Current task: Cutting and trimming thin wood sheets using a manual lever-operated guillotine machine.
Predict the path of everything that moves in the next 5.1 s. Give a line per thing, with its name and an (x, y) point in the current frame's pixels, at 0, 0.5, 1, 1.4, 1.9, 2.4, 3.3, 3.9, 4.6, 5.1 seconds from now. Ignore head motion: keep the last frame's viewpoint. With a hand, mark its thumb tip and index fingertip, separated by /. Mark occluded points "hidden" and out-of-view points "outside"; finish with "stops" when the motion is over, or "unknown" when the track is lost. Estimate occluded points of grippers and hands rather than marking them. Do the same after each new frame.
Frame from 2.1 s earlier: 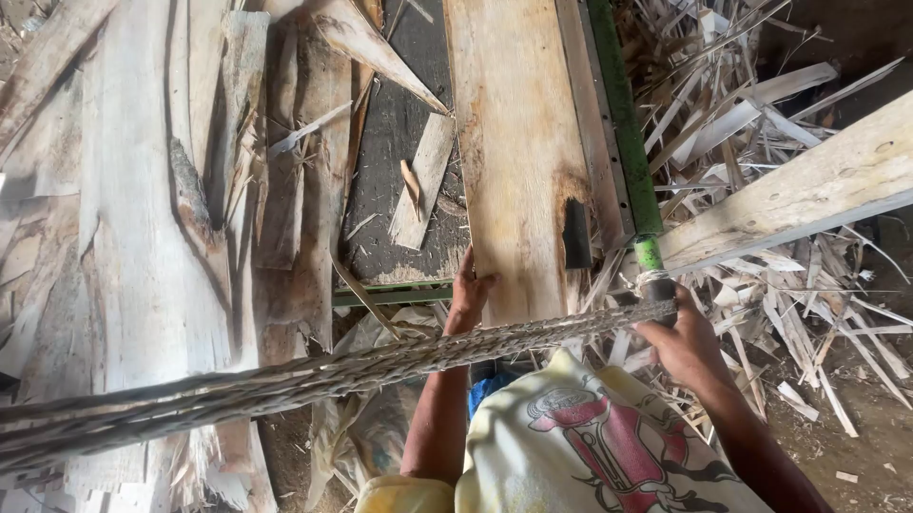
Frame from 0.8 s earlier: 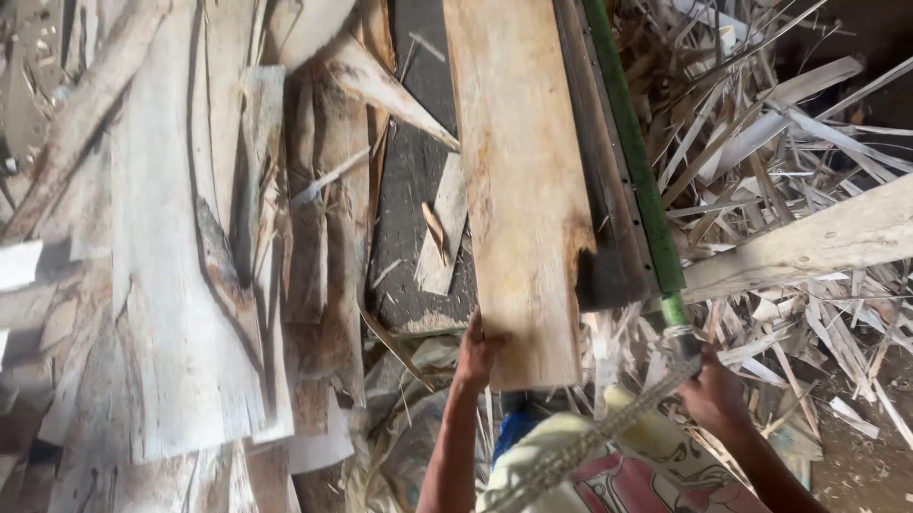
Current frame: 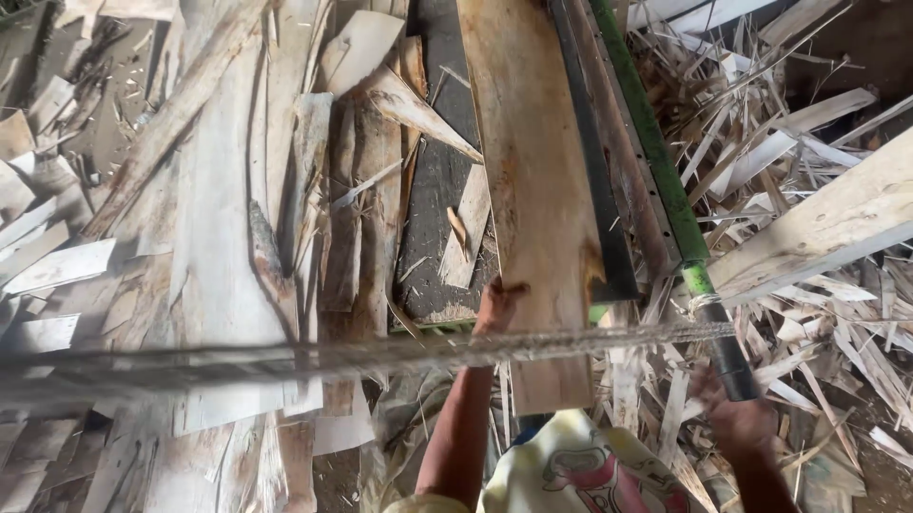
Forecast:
long veneer sheet with small notch: (535, 192) (534, 215) (306, 315) outside outside stops
brown-stained flared veneer sheet: (217, 242) (217, 242) (217, 242) (217, 242) (217, 242) (164, 286) (164, 265) (164, 269) (46, 309) (71, 319)
left hand: (525, 285)/(523, 280) (542, 344)/(532, 321) (318, 440)/(311, 427) outside (213, 493)/(203, 479) (229, 439)/(206, 442) (210, 411)/(216, 408) (247, 418)/(188, 405) (0, 427)/outside outside/(11, 505)
right hand: (710, 389)/(713, 356) (593, 440)/(597, 432) (489, 399)/(478, 383) (58, 467)/(61, 432) (263, 445)/(259, 425) (318, 430)/(315, 410) (276, 362)/(293, 352) (257, 378)/(284, 345) (336, 365)/(354, 333) (308, 359)/(323, 354)

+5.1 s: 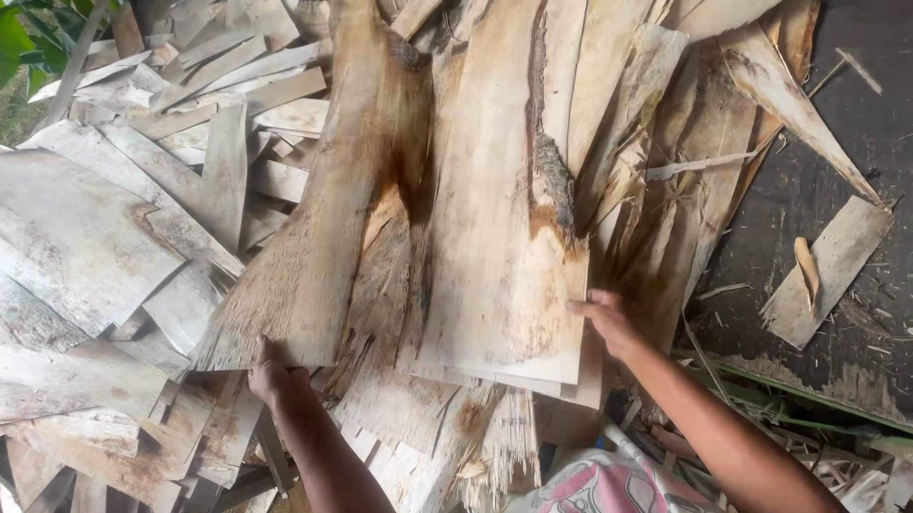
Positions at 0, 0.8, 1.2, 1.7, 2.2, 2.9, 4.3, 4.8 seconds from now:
brown-stained flared veneer sheet: (349, 185) (379, 186) stops
pale veneer sheet with large notch: hidden hidden hidden hidden hidden hidden (656, 250) (633, 226)
veneer sheet with oval knot: (506, 207) (607, 251) (591, 221) (576, 216) (598, 225) (651, 208) (627, 211) (478, 234)
rough gray bark strip: (553, 178) (553, 178) (652, 204) (707, 288) (708, 347) hidden hidden hidden
left hand: (257, 336)/(269, 339) (535, 332)/(498, 304) (610, 353)/(581, 306) (607, 354)/(582, 307) (604, 347)/(579, 299) (689, 418)/(672, 355) (590, 391)/(585, 374) (392, 412)/(400, 393)
right hand: (566, 306)/(570, 305) (710, 317)/(741, 287) (672, 241)/(695, 221) (747, 333)/(755, 318) (710, 373)/(689, 344) (897, 313)/(882, 295) (693, 363)/(721, 319) (713, 368)/(705, 344)

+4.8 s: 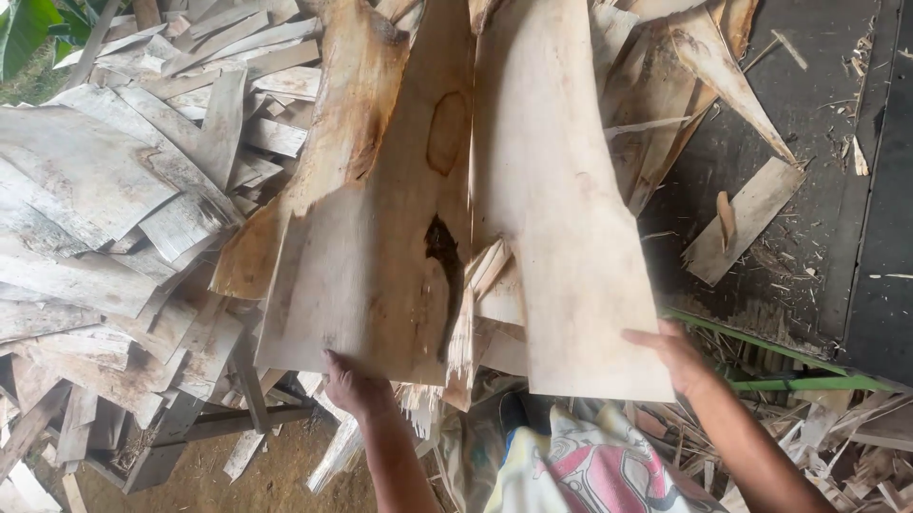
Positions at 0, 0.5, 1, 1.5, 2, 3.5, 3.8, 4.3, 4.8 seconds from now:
pale veneer sheet with large notch: (564, 207) (566, 198) (564, 199) (561, 205) (565, 206) (691, 198) (758, 191) (817, 202) (850, 232)
veneer sheet with oval knot: (407, 200) (426, 215) (425, 213) (422, 223) (423, 226) (405, 193) stops
left hand: (324, 353)/(337, 341) (401, 360)/(396, 363) (392, 357)/(395, 356) (393, 358)/(391, 363) (385, 354)/(392, 357) (651, 341)/(638, 318) (679, 314)/(682, 291) (756, 383)/(766, 374) (818, 430)/(812, 415)
right hand: (619, 337)/(624, 320) (646, 333)/(662, 321) (643, 334)/(645, 323) (641, 329)/(644, 315) (649, 325)/(645, 315) (756, 350)/(799, 301) (808, 359)/(841, 345) (848, 395)/(889, 390) outside

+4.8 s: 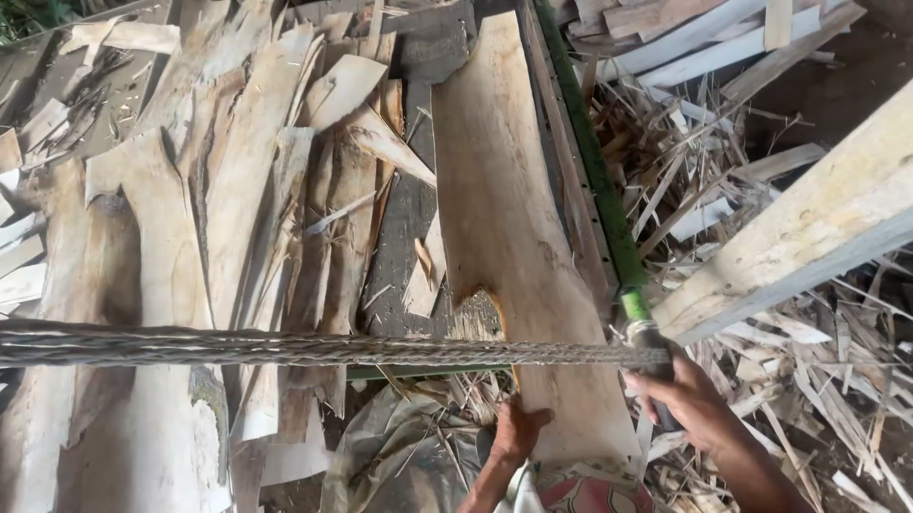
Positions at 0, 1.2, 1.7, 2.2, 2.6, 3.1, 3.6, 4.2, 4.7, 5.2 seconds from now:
green guillotine blade lever: (602, 200) (585, 225) (577, 232) (581, 243) (572, 236) (590, 234) (601, 219) (610, 221) (597, 217) (587, 223)
pale veneer sheet with large notch: (514, 249) (518, 232) (514, 205) (514, 205) (497, 206) (477, 212) (472, 191) (494, 200) (500, 210) (510, 216)
left hand: (550, 413)/(547, 400) (552, 399)/(551, 385) (536, 327)/(532, 320) (541, 328)/(535, 319) (519, 333)/(516, 321) (540, 376)/(487, 335) (509, 305)/(504, 298) (464, 319)/(466, 312) (481, 339)/(461, 304) (492, 323)/(473, 288)
right hand: (631, 381)/(633, 344) (631, 409)/(655, 369) (630, 416)/(648, 378) (627, 416)/(639, 385) (627, 427)/(639, 383) (630, 408)/(649, 378) (631, 399)/(652, 372) (631, 386)/(650, 360) (640, 384)/(660, 356) (642, 385)/(663, 358)

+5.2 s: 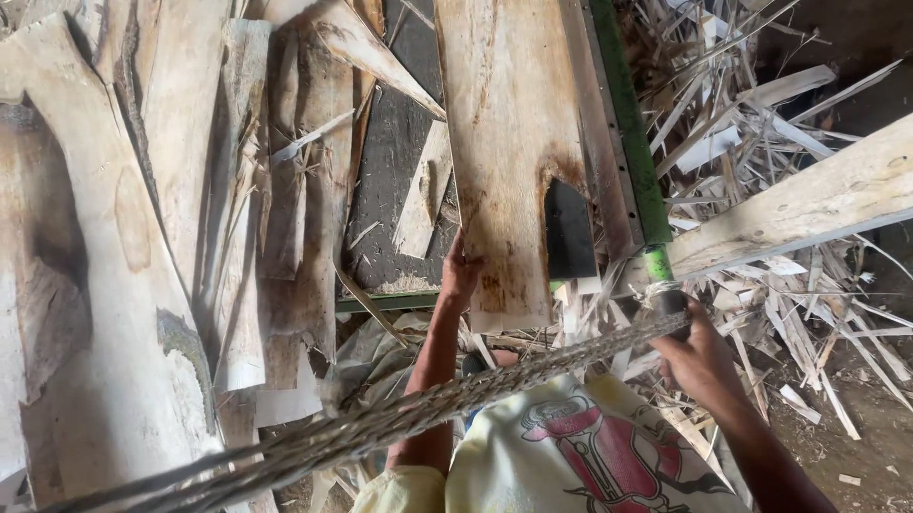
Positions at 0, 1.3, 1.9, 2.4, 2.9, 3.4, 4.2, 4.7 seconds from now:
green guillotine blade lever: (639, 164) (632, 172) (652, 142) stops
pale veneer sheet with large notch: (506, 143) (494, 167) (486, 139) (381, 193) (96, 359) outside outside outside
veneer sheet with oval knot: (114, 285) (114, 285) (114, 285) (114, 285) (114, 285) (114, 285) (44, 369) outside
dark curved bark strip: (185, 346) (185, 346) (185, 346) (185, 346) (185, 346) (185, 346) (185, 346) (183, 383)
left hand: (485, 262)/(464, 225) (457, 275)/(463, 274) (468, 233)/(467, 225) (414, 256)/(412, 248) (235, 398)/(224, 379) outside outside outside
right hand: (651, 331)/(673, 301) (651, 352)/(658, 319) (681, 347)/(666, 341) (498, 353)/(495, 344) (428, 357)/(417, 341) outside (238, 422)/(248, 377) (200, 408)/(220, 380)

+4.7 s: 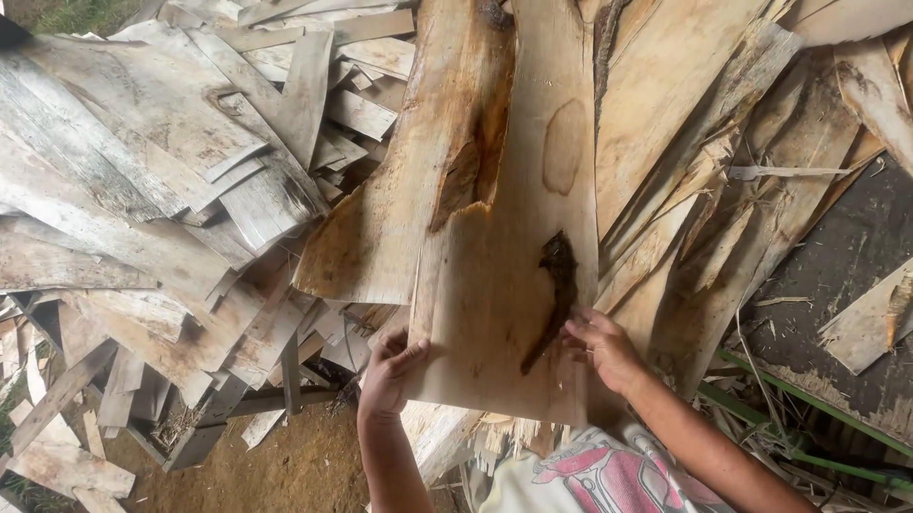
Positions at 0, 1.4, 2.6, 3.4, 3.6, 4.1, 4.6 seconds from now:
veneer sheet with oval knot: (525, 221) (540, 243) (812, 214) outside outside outside outside
left hand: (426, 343)/(429, 335) (459, 359)/(455, 340) (690, 384)/(675, 362) (815, 455)/(813, 440) (853, 433)/(840, 414) (904, 396)/(882, 383) (893, 387)/(879, 371)

